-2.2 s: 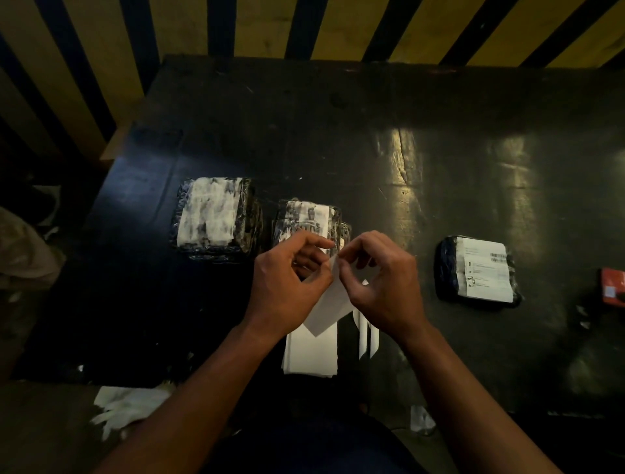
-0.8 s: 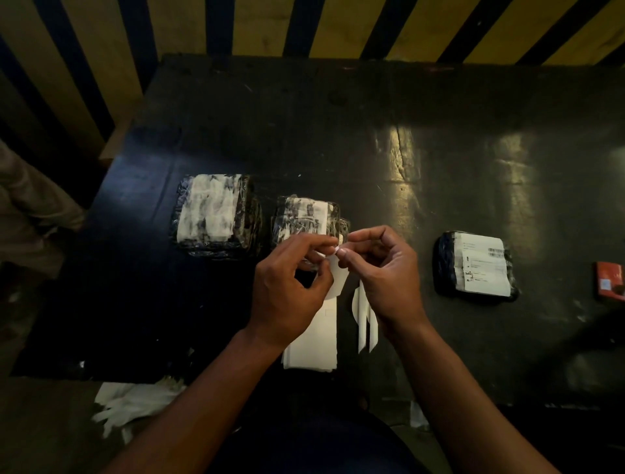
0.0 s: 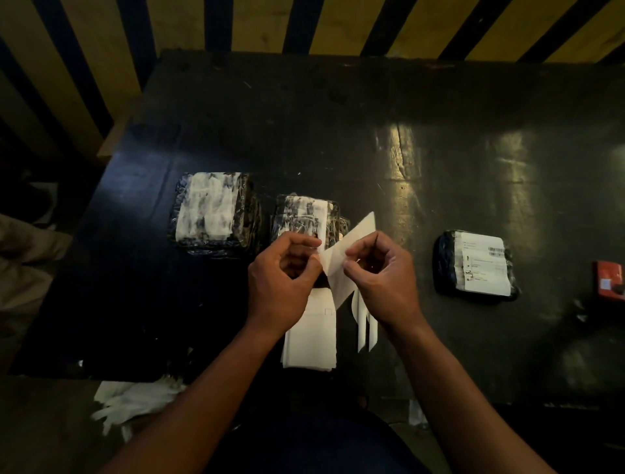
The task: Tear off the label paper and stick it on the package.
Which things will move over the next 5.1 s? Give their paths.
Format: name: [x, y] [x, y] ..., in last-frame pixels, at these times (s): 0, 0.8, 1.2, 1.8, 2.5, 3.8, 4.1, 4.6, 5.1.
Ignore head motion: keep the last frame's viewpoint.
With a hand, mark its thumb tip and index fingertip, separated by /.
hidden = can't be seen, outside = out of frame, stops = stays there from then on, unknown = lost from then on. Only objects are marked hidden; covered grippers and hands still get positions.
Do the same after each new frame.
white shipping label with barcodes: [322, 260] [315, 277] [332, 282] [337, 268] [339, 284] [307, 226] stops
white backing paper: [350, 256] [374, 314] stops
left hand: [316, 255]/[315, 243] [300, 272]/[305, 264] [312, 270]/[317, 263] [303, 251]/[307, 245] [310, 274]/[301, 256] [287, 227]/[292, 207] [288, 228]/[292, 210] [295, 241]/[297, 214] [297, 239]/[297, 210]
right hand: [345, 263]/[350, 257] [384, 304]/[379, 299] [387, 308]/[385, 296] [354, 285]/[366, 259] [360, 273]/[366, 261] [321, 222]/[326, 206] [319, 228]/[322, 209] [318, 241]/[317, 219] [313, 222]/[326, 198]

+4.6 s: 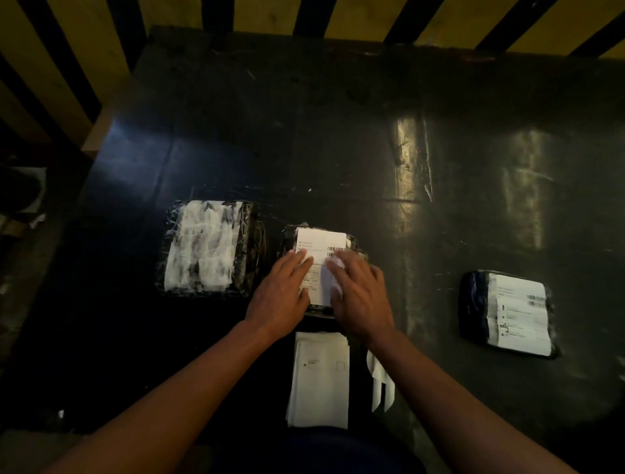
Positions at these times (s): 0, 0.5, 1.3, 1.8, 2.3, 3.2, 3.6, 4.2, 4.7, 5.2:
left hand: [305, 287]/[309, 253] [309, 287]/[309, 251] [308, 288]/[308, 252] [309, 287]/[307, 251] [313, 301]/[320, 264] [304, 313]/[303, 274] [308, 296]/[302, 254] [321, 278]/[308, 247] [316, 245]/[306, 216] [320, 247]/[316, 215]
right hand: [333, 289]/[332, 260] [329, 268]/[343, 233] [318, 294]/[314, 265] [317, 328]/[315, 286] [330, 332]/[334, 285] [329, 334]/[333, 283] [332, 333]/[333, 283] [331, 333]/[333, 283] [330, 333]/[332, 282] [329, 328]/[330, 281]

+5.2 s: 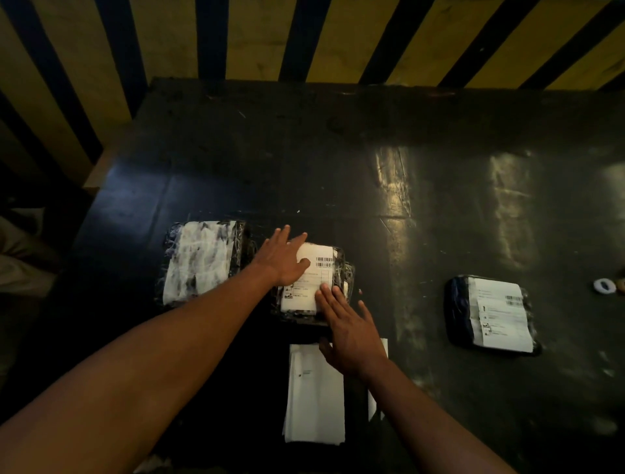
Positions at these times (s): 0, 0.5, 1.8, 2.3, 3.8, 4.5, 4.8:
white shipping label with barcodes: [309, 278] [311, 276] [521, 307] stops
black plastic-wrapped package: [311, 281] [311, 279] [515, 308] [530, 315] [522, 316] stops
mostly blank white label: [315, 393] [315, 393] [315, 393] [315, 393] [322, 392] [351, 385] [346, 384]
left hand: [309, 260]/[304, 231] [304, 302]/[288, 260] [515, 345]/[508, 297] [456, 349]/[451, 305] [296, 417]/[295, 370] [300, 410]/[294, 365] [330, 374]/[318, 331]
right hand: [320, 334]/[319, 289] [311, 299]/[327, 265] [532, 334]/[545, 304] [489, 343]/[491, 307] [338, 390]/[343, 374] [366, 378]/[365, 358] [366, 382]/[367, 351]

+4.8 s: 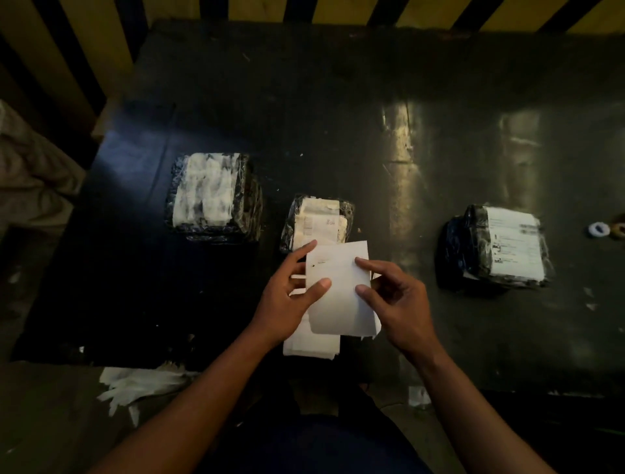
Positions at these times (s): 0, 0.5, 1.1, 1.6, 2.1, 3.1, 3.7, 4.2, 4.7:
mostly blank white label: [340, 288] [335, 269] [342, 254] [340, 253] [339, 254] [348, 239] [352, 241] [338, 236] [333, 245]
white backing paper: hidden hidden hidden hidden hidden hidden [390, 264] [381, 260] [378, 260]
left hand: [326, 279]/[316, 243] [331, 260]/[329, 232] [337, 248]/[343, 218] [334, 246]/[342, 217] [332, 242]/[337, 218] [344, 248]/[343, 214] [352, 249]/[347, 219] [317, 242]/[323, 223] [324, 260]/[315, 229]
right hand: [358, 287]/[360, 261] [371, 251]/[368, 238] [394, 223]/[391, 203] [391, 227]/[389, 207] [382, 233]/[387, 211] [378, 236]/[387, 216] [371, 244]/[380, 231] [371, 249]/[374, 226] [374, 259]/[387, 223]

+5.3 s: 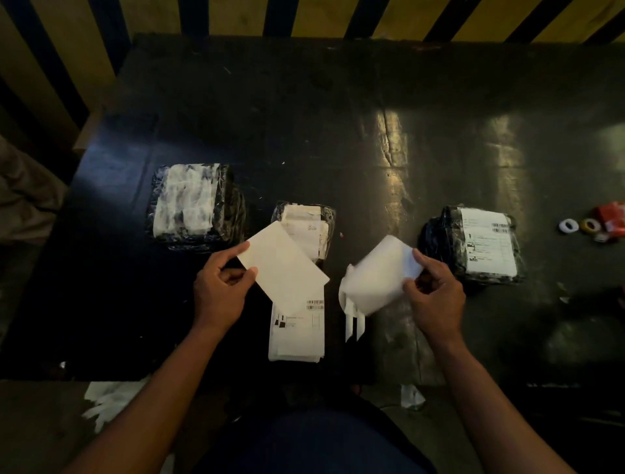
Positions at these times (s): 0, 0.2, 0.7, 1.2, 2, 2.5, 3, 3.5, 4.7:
mostly blank white label: [282, 267] [274, 282] [310, 303] [310, 291] [317, 287] [306, 276] [301, 243] [302, 231] [302, 231]
white backing paper: [381, 276] [412, 285] [371, 298] [360, 293] stops
left hand: [253, 270]/[247, 245] [254, 280]/[249, 252] [295, 295]/[293, 266] [308, 288]/[304, 255] [292, 285]/[291, 263] [282, 280]/[288, 258] [280, 248]/[287, 221] [284, 238]/[288, 212] [286, 239]/[290, 214]
right hand: [404, 280]/[416, 251] [412, 285]/[424, 257] [367, 310]/[362, 293] [308, 305]/[312, 280] [332, 277]/[331, 262] [325, 274]/[325, 254] [322, 242]/[322, 228] [316, 237]/[321, 216] [312, 237]/[318, 218]

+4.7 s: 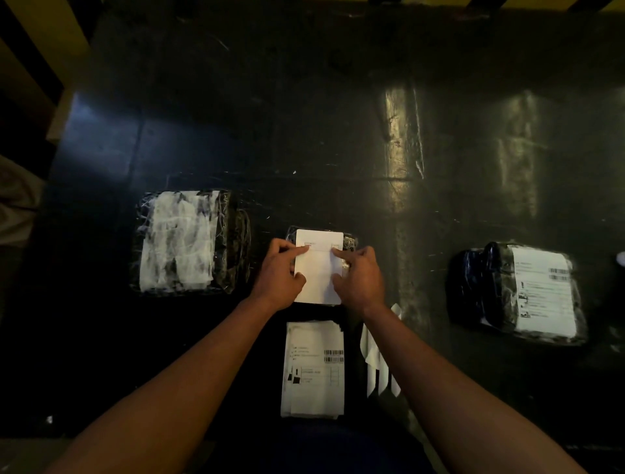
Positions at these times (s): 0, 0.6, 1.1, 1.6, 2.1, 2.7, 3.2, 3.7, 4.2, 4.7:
left hand: [299, 276]/[304, 244] [305, 295]/[304, 256] [303, 291]/[304, 253] [303, 291]/[303, 253] [303, 290]/[303, 254] [321, 318]/[320, 278] [295, 334]/[294, 295] [303, 330]/[301, 285] [304, 314]/[296, 277] [303, 307]/[298, 264]
right hand: [331, 273]/[338, 248] [323, 289]/[324, 257] [329, 268]/[343, 234] [334, 282]/[335, 256] [339, 311]/[340, 279] [324, 326]/[325, 287] [320, 329]/[325, 287] stops

